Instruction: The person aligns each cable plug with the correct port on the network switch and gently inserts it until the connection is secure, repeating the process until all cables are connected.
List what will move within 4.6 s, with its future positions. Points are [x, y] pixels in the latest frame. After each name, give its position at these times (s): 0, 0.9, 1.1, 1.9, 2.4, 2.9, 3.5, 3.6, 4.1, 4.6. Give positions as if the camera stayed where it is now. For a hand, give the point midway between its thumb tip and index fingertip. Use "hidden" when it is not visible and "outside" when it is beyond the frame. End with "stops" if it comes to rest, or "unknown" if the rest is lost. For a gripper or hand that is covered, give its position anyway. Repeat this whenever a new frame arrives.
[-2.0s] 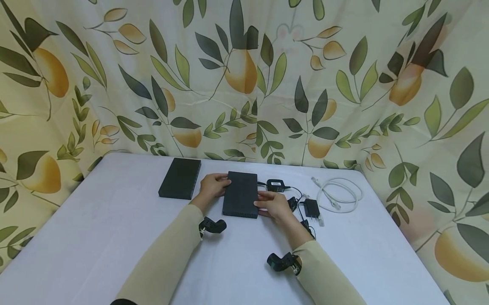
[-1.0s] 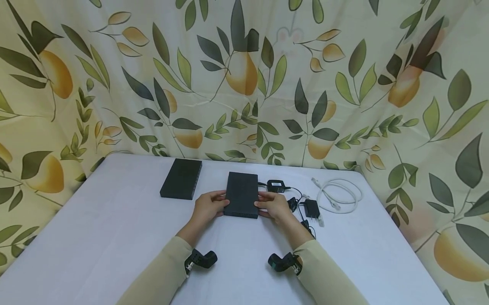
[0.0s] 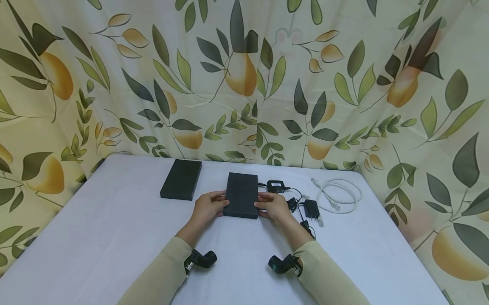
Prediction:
white ethernet cable: [346, 188] [346, 188] [346, 188] [346, 188] [346, 188] [337, 180] [338, 180] [338, 179] [340, 179] [344, 180]
right hand: [265, 199] [285, 185] [305, 177] [343, 188] [342, 186] [339, 187] [338, 186] [338, 186] [336, 187] [335, 191]

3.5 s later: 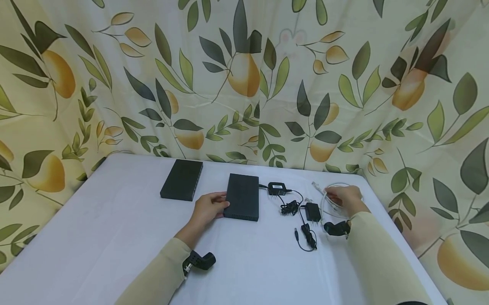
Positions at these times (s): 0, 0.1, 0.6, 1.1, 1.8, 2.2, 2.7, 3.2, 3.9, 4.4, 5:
white ethernet cable: [342, 185] [342, 184] [344, 186] [348, 187] [354, 195] [353, 196] [351, 197] [351, 200] [352, 210] [352, 212] [350, 201]
right hand: [341, 189] [340, 189] [338, 190] [337, 194] [333, 199] [330, 200] [329, 203] [330, 209] [328, 223] [328, 223] [321, 216]

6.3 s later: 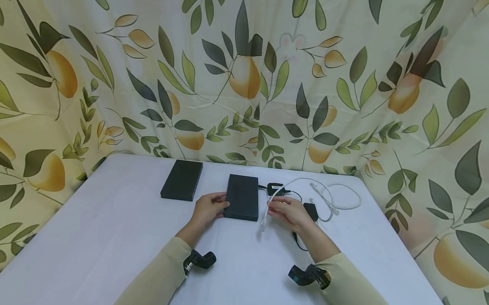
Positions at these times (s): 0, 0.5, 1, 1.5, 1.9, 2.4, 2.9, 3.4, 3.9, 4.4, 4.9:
white ethernet cable: [307, 179] [295, 179] [292, 185] [289, 190] [285, 191] [283, 194] [283, 193] [284, 194] [284, 193] [283, 194] [279, 201]
right hand: [278, 201] [266, 202] [263, 202] [263, 202] [261, 202] [258, 202] [255, 201] [255, 201] [256, 202] [255, 202] [255, 208]

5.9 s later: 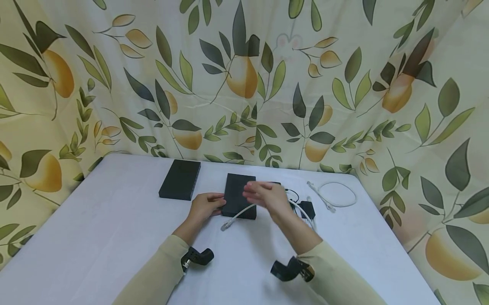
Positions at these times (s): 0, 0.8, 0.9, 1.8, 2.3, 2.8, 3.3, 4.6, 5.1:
white ethernet cable: [287, 202] [287, 202] [287, 202] [287, 202] [287, 202] [287, 202] [274, 211] [250, 198] [230, 186]
left hand: [234, 198] [234, 199] [234, 198] [234, 199] [232, 203] [250, 221] [254, 228] [215, 222] [199, 215]
right hand: [257, 184] [264, 185] [264, 186] [263, 192] stops

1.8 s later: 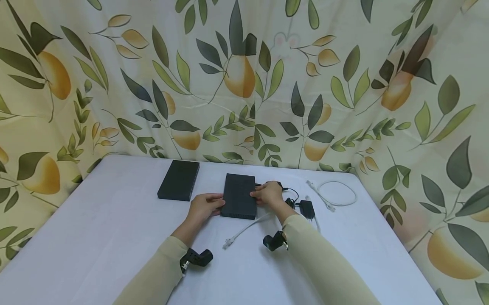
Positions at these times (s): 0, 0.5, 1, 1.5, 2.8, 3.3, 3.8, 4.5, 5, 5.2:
white ethernet cable: [269, 214] [269, 214] [269, 214] [269, 212] [247, 198] [228, 186] [211, 176] [201, 180] [193, 186] [192, 188]
left hand: [233, 199] [231, 203] [249, 222] [253, 229] [214, 223] [198, 215] [184, 213] [167, 211] [155, 209] [151, 209]

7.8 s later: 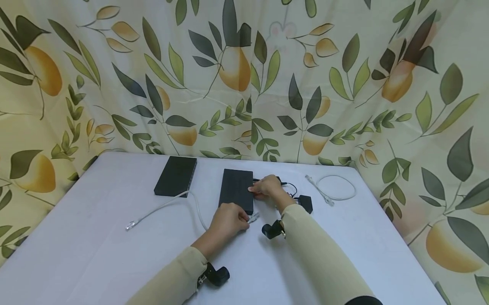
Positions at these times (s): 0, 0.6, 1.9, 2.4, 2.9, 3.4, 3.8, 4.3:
white ethernet cable: [193, 194] [187, 196] [160, 172] [170, 164] [174, 163] stops
left hand: [257, 224] [255, 221] [215, 200] [215, 201] [219, 201] stops

